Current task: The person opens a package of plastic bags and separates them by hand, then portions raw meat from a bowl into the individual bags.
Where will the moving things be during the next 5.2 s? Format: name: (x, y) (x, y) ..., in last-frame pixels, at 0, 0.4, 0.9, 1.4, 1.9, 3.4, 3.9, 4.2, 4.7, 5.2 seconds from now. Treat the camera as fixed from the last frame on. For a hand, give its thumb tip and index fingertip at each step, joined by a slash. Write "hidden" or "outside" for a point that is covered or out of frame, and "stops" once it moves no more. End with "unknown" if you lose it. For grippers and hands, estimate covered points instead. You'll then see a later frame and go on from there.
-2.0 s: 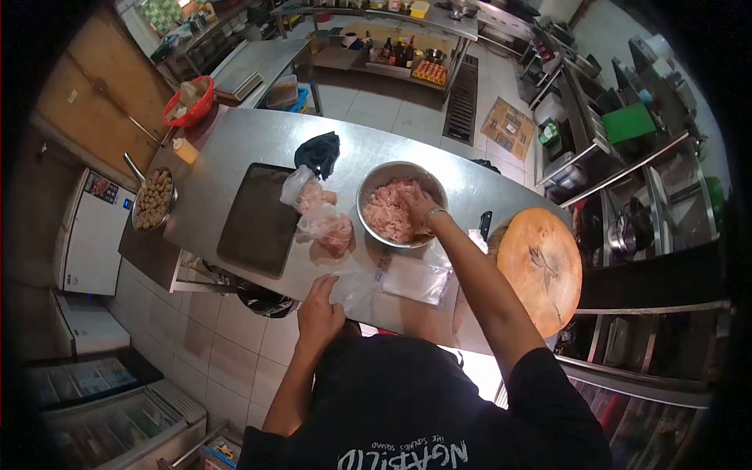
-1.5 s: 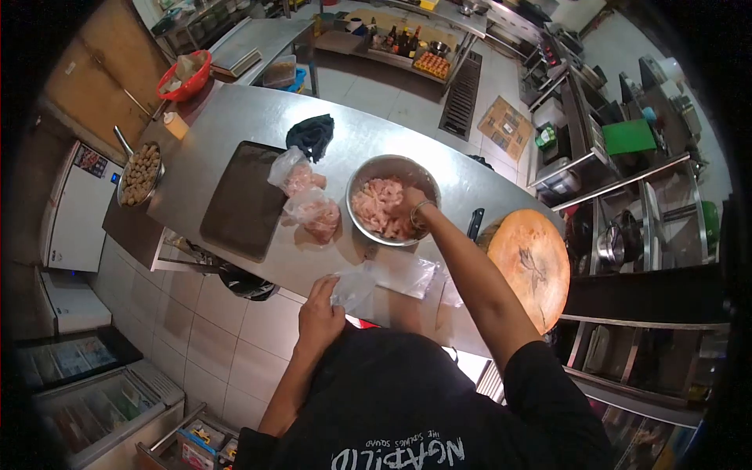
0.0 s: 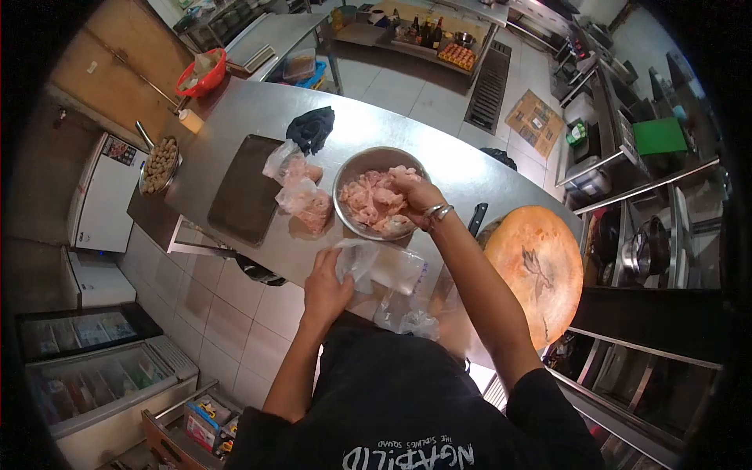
clear plastic bag: (357, 262) (352, 245) (335, 243) (334, 245) (336, 242) (326, 233) (328, 226) (320, 232) (325, 228) (315, 222)
raw meat pieces: (376, 201) (360, 201) (359, 205) (364, 201) (367, 188) (383, 203) (373, 198) (383, 194) stops
left hand: (345, 272)/(339, 245) (355, 259)/(347, 228) (347, 254)/(333, 216) (338, 254)/(329, 219) (333, 255)/(331, 214) (320, 246)/(312, 211) (323, 239)/(316, 201) (320, 240)/(312, 202) (320, 243)/(314, 205) (291, 215)/(301, 191)
right hand: (390, 175)/(386, 171) (342, 228)/(342, 214) (351, 252)/(339, 249) (346, 251)/(344, 249) (335, 211)/(339, 198) (387, 196)/(391, 188) (334, 191)/(331, 184) (317, 218)/(316, 212) (338, 216)/(339, 208) (311, 193)/(302, 188)

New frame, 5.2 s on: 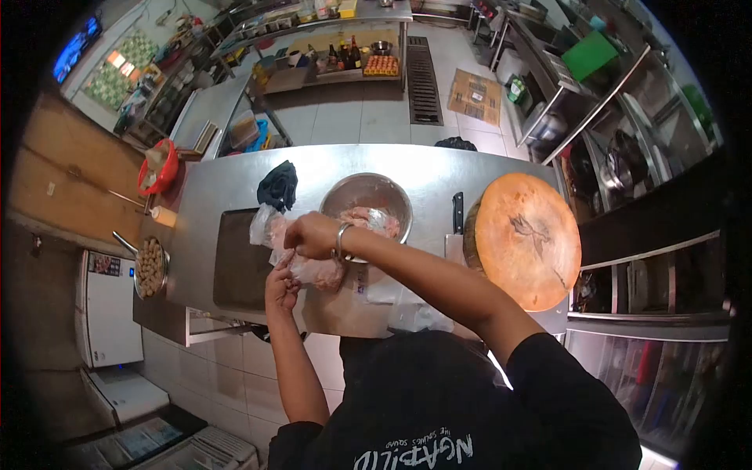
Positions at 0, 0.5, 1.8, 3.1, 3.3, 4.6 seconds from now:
clear plastic bag: (421, 318) (421, 318) (444, 307) (347, 308) (355, 309) (325, 251)
raw meat pieces: (368, 222) (359, 233) (365, 236) (364, 239) stops
left hand: (291, 272)/(291, 247) (289, 276)/(286, 251) (457, 320)/(448, 288) (344, 321)/(332, 306) (342, 313)/(318, 282) (323, 268)/(318, 266)
right hand: (302, 245)/(292, 244) (358, 215)/(350, 204) (394, 242)/(394, 230) (361, 249)/(350, 235) (359, 244)/(355, 230) (352, 278)/(330, 265)

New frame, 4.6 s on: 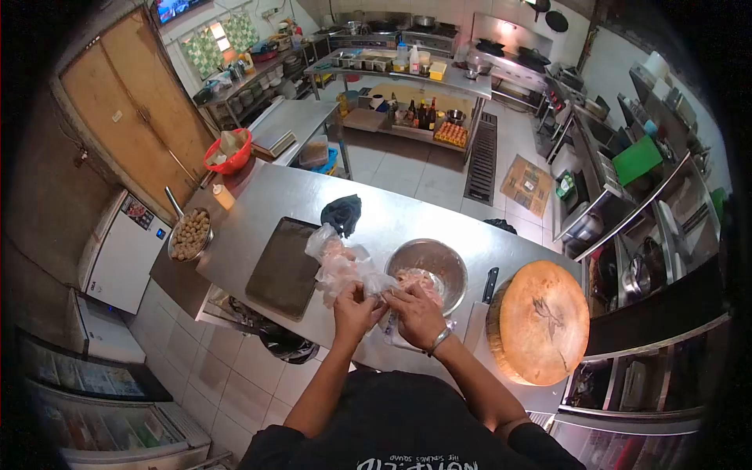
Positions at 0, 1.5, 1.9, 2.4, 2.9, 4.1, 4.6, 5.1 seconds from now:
clear plastic bag: (374, 282) (384, 280) (368, 260) (390, 253) (390, 255) (371, 245) (399, 255) (421, 263)
raw meat pieces: (417, 283) (417, 283) (420, 291) (418, 286) (414, 299) (431, 286) (461, 255) (420, 243)
left hand: (373, 294)/(369, 290) (390, 306)/(382, 297) (359, 279)/(354, 262) (399, 278)/(387, 263) (395, 282)/(383, 266) (368, 266)/(362, 251) (386, 265)/(389, 240) (418, 270)/(418, 243)
right hand: (400, 307)/(385, 291) (404, 292)/(412, 290) (428, 281)/(435, 269) (398, 292)/(403, 287) (419, 277)/(432, 265) (433, 265)/(418, 269) (475, 233)/(463, 227) (427, 242)/(423, 224)

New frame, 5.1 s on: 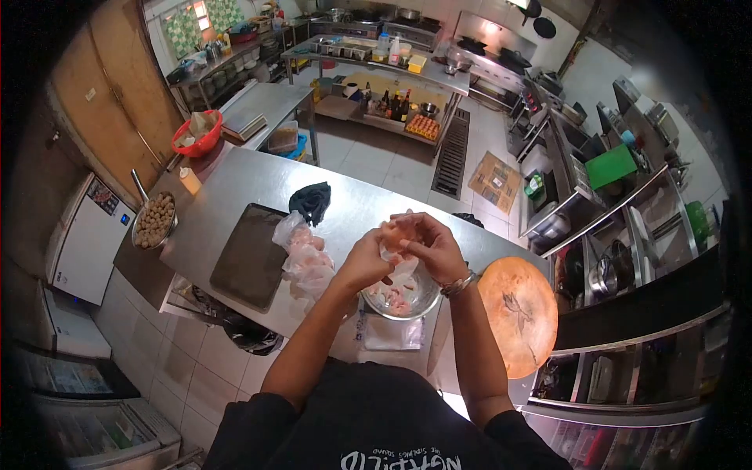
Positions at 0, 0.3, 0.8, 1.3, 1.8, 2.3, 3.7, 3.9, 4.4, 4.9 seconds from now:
clear plastic bag: (397, 256) (395, 255) (387, 254) (364, 271) (363, 330) (378, 318) (370, 303) (369, 304) (368, 303) (362, 294)
raw meat pieces: (398, 235) (395, 254) (386, 255) (360, 275) (358, 331) hidden (366, 309) stops
left hand: (393, 262)/(393, 234) (391, 261)/(389, 232) (390, 264)/(392, 232) (357, 280)/(357, 246) (355, 337)/(364, 310) (376, 325)/(380, 298) (379, 303)/(376, 275) (373, 305)/(371, 274) (368, 312)/(370, 276) (362, 303)/(357, 275)
right hand: (406, 235)/(402, 216) (411, 245)/(400, 227) (392, 235)/(394, 219) (404, 286)/(411, 280) (379, 299)/(382, 287) (375, 309)/(376, 300) (379, 276)/(377, 263) (376, 284)/(376, 267) (372, 281)/(371, 271) (401, 288)/(395, 275)

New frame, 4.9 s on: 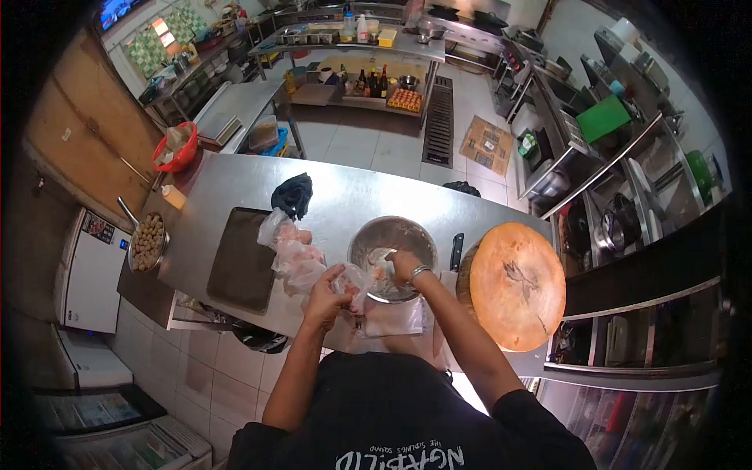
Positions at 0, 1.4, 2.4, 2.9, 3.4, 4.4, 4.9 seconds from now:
clear plastic bag: (308, 277) (308, 277) (308, 277) (308, 277) (309, 290) (310, 308) (322, 293)
clear plastic bag: (351, 284) (348, 284) (350, 283) (350, 292) (337, 307) (276, 313) (286, 316)
raw meat pieces: (353, 297) (352, 300) (354, 301) (352, 308) (346, 316) (321, 319) (306, 320)
left hand: (352, 294)/(343, 265) (352, 287)/(340, 260) (355, 285)/(343, 261) (350, 295)/(343, 271) (341, 312)/(329, 284) (271, 335)/(263, 287) (272, 340)/(266, 290)
right hand: (394, 271)/(386, 258) (376, 284)/(376, 281) (383, 282)/(381, 269) (372, 258)/(373, 253) (348, 283)/(341, 274) (335, 304)/(331, 288) (354, 284)/(350, 273)

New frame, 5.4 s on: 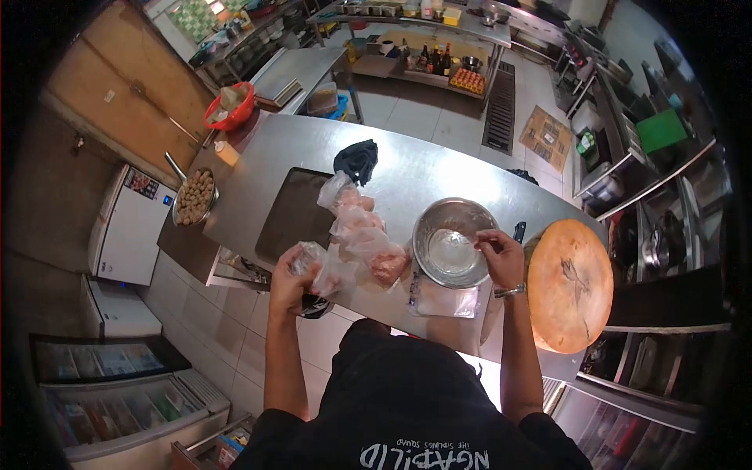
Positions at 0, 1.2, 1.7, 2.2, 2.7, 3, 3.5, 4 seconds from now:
clear plastic bag: (381, 257) (371, 263) (369, 262) (364, 260) (368, 263) (364, 261) (365, 260) (350, 262)
clear plastic bag: (323, 271) (313, 240) (313, 240) (310, 238) (313, 240) (316, 239) (335, 235) (322, 239)
raw meat pieces: (328, 280) (318, 254) (318, 254) (321, 245) stops
left hand: (316, 271)/(306, 245) (363, 255)/(355, 244) (368, 260)/(364, 236) (316, 255)/(286, 241) (282, 224)/(280, 223) (293, 224)/(299, 223) (321, 242)/(322, 234) (326, 252)/(310, 233)
right hand: (483, 241)/(479, 233) (370, 247)/(376, 245) (373, 260)/(375, 254) (372, 256)/(372, 248) (375, 252)/(375, 245) (370, 254)/(372, 247) (370, 251)/(373, 245) (339, 223)/(341, 222)

